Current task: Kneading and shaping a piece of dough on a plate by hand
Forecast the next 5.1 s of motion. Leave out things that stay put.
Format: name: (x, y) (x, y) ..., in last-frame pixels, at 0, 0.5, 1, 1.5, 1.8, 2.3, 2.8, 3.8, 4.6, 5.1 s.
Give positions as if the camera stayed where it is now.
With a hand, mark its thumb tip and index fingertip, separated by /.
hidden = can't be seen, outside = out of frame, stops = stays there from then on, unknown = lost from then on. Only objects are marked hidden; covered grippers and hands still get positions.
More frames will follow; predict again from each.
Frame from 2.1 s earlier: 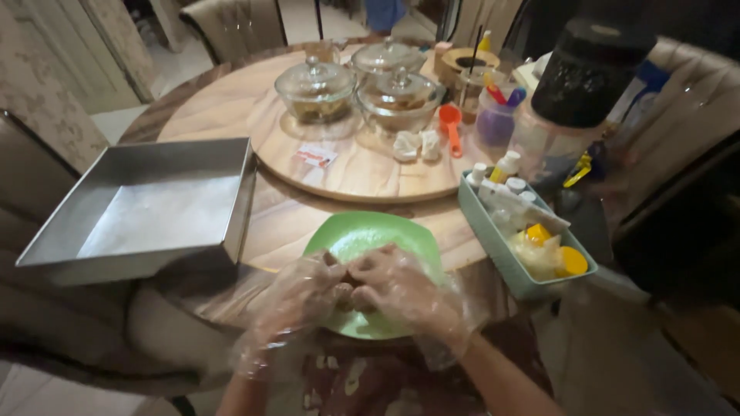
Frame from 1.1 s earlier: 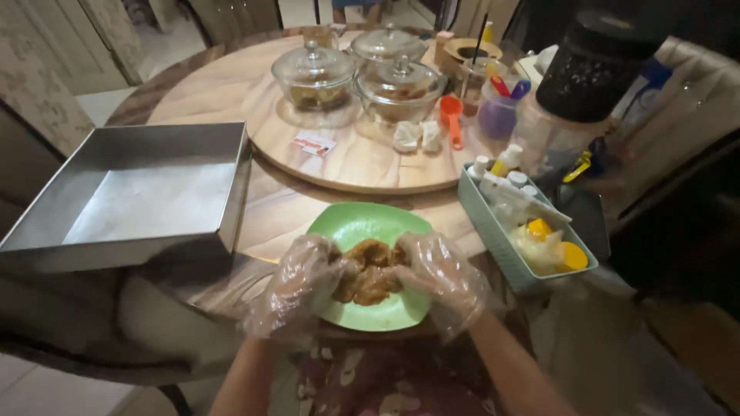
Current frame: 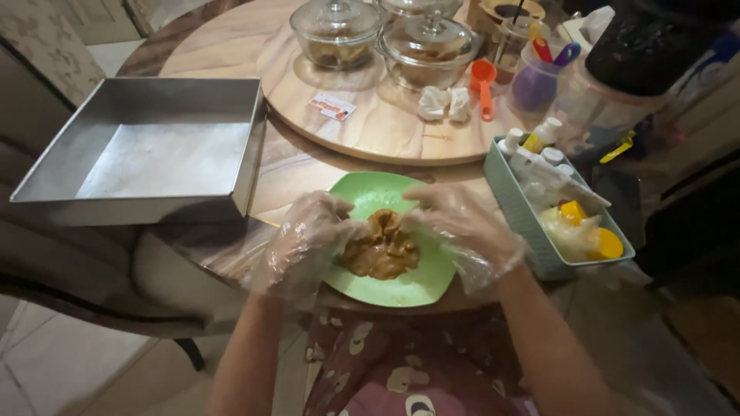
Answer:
left hand: (359, 231)/(358, 228) (377, 233)/(377, 225) (365, 239)/(364, 221) (387, 279)/(373, 268) (358, 261)/(358, 231) (379, 272)/(352, 278) (387, 268)/(372, 263) (367, 253)/(362, 231) (381, 257)/(388, 244) (332, 229)/(354, 227)
right hand: (403, 224)/(396, 212) (384, 231)/(383, 212) (392, 229)/(378, 225) (390, 261)/(371, 232) (404, 247)/(396, 231) (367, 269)/(357, 229) (376, 256)/(353, 221) (389, 274)/(367, 218) (383, 280)/(384, 223) (397, 240)/(387, 230)

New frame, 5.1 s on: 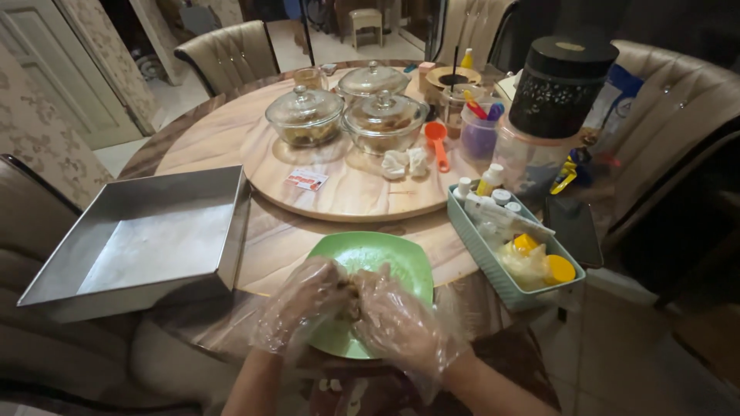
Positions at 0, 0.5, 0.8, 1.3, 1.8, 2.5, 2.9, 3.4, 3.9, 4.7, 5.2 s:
brown dough: (351, 297) (351, 289) (351, 286) (358, 295) (372, 302) (363, 287) (359, 290) (358, 286) (366, 297) (370, 289) (366, 288)
left hand: (320, 288)/(341, 284) (341, 280)/(328, 291) (335, 286)/(344, 286) (339, 308)/(338, 301) (360, 304)/(361, 303) (359, 300)/(356, 301) (356, 293)/(345, 290) (327, 300)/(330, 293) (329, 304)/(331, 268) (371, 310)/(365, 268) (364, 302)/(355, 261)
right hand: (369, 289)/(358, 281) (396, 279)/(360, 274) (388, 290)/(359, 277) (375, 314)/(360, 271) (360, 334)/(346, 282) (369, 301)/(366, 283) (357, 301)/(359, 276) (357, 309)/(361, 285) (385, 311)/(370, 267) (383, 302)/(384, 280) (379, 294)/(376, 284)

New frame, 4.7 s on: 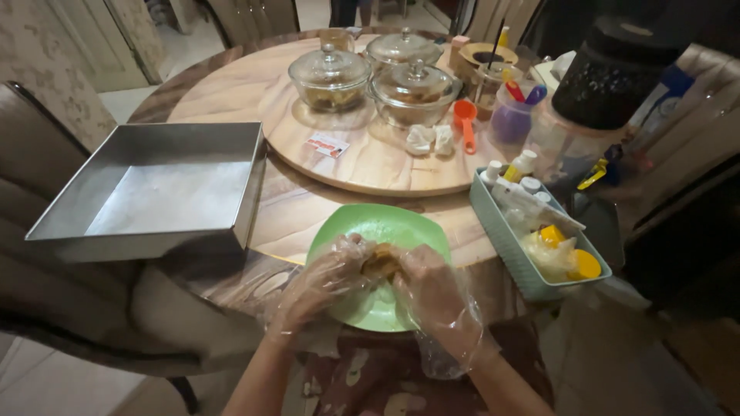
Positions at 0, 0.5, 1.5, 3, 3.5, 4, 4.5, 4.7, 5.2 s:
left hand: (379, 284)/(377, 242) (374, 276)/(367, 234) (328, 284)/(336, 244) (354, 283)/(345, 260) (347, 284)/(347, 280) (368, 276)/(367, 280) (325, 277)/(335, 241) (323, 305)/(338, 259) (364, 277)/(374, 231)
right hand: (393, 278)/(395, 255) (389, 269)/(388, 259) (380, 260)/(379, 230) (397, 266)/(384, 234) (398, 270)/(387, 240) (386, 285)/(368, 266) (333, 270)/(334, 256) (335, 254)/(340, 256) (369, 234)/(356, 235)

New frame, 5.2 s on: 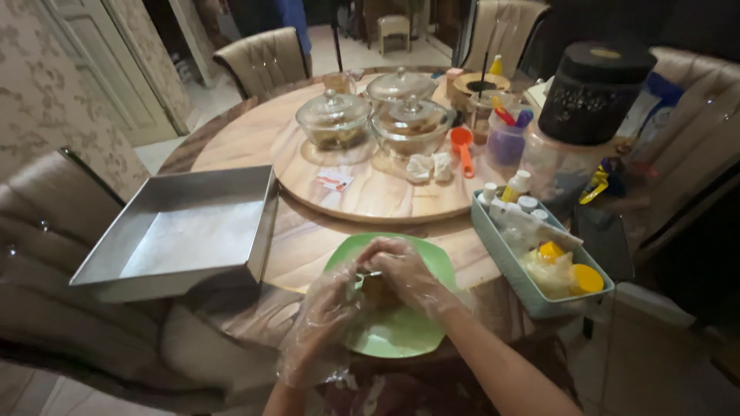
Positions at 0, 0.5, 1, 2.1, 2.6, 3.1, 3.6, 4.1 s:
left hand: (363, 304)/(373, 260) (358, 294)/(362, 271) (382, 290)/(380, 284) (364, 284)/(354, 278) (352, 262)/(358, 257) (336, 244)/(341, 229) (357, 282)/(351, 282) (354, 298)/(361, 282)
right hand: (372, 264)/(360, 265) (385, 309)/(384, 278) (384, 305)/(383, 275) (361, 283)/(364, 272) (363, 297)/(360, 275) (360, 287)/(374, 276) (375, 303)/(371, 280) (379, 302)/(376, 253)

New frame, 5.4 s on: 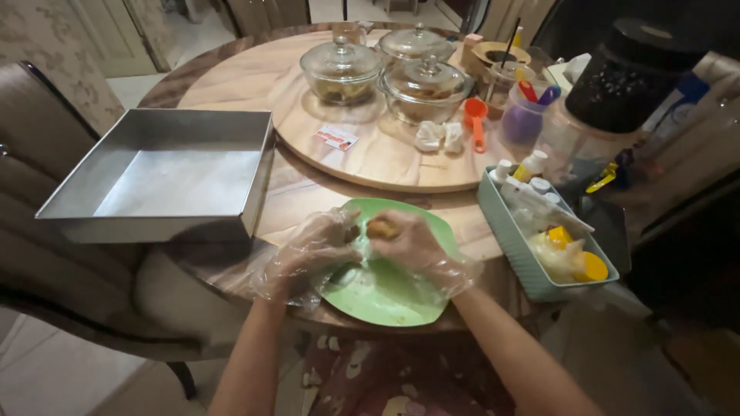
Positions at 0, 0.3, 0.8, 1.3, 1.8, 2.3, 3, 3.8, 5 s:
brown dough: (383, 229) (395, 239) (387, 224) (390, 230) (387, 238) (375, 239) (379, 250) (384, 253) (387, 258)
left hand: (384, 253)/(378, 223) (375, 261)/(374, 248) (404, 258)/(399, 218) (404, 256)/(403, 244) (380, 253)/(381, 237) (377, 247)/(376, 244) (367, 260)/(367, 242) (385, 254)/(391, 263) (371, 286)/(373, 297)
right hand: (368, 249)/(366, 226) (374, 213)/(370, 200) (381, 205)/(382, 208) (367, 200)/(379, 220) (383, 253)/(381, 232) (380, 261)/(375, 244) (374, 268)/(372, 245) (407, 243)/(383, 247) (428, 292)/(414, 254)

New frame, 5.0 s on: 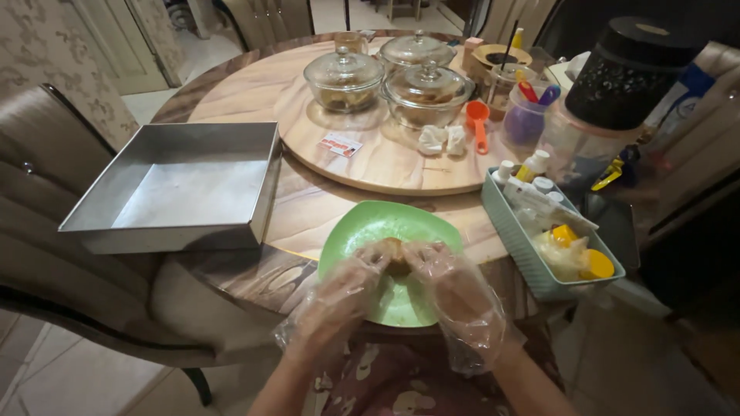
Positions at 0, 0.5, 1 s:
left hand: (379, 285)/(381, 295) (358, 263)/(368, 239) (371, 267)/(366, 271)
right hand: (436, 290)/(421, 253) (420, 273)/(393, 252) (405, 270)/(386, 263)

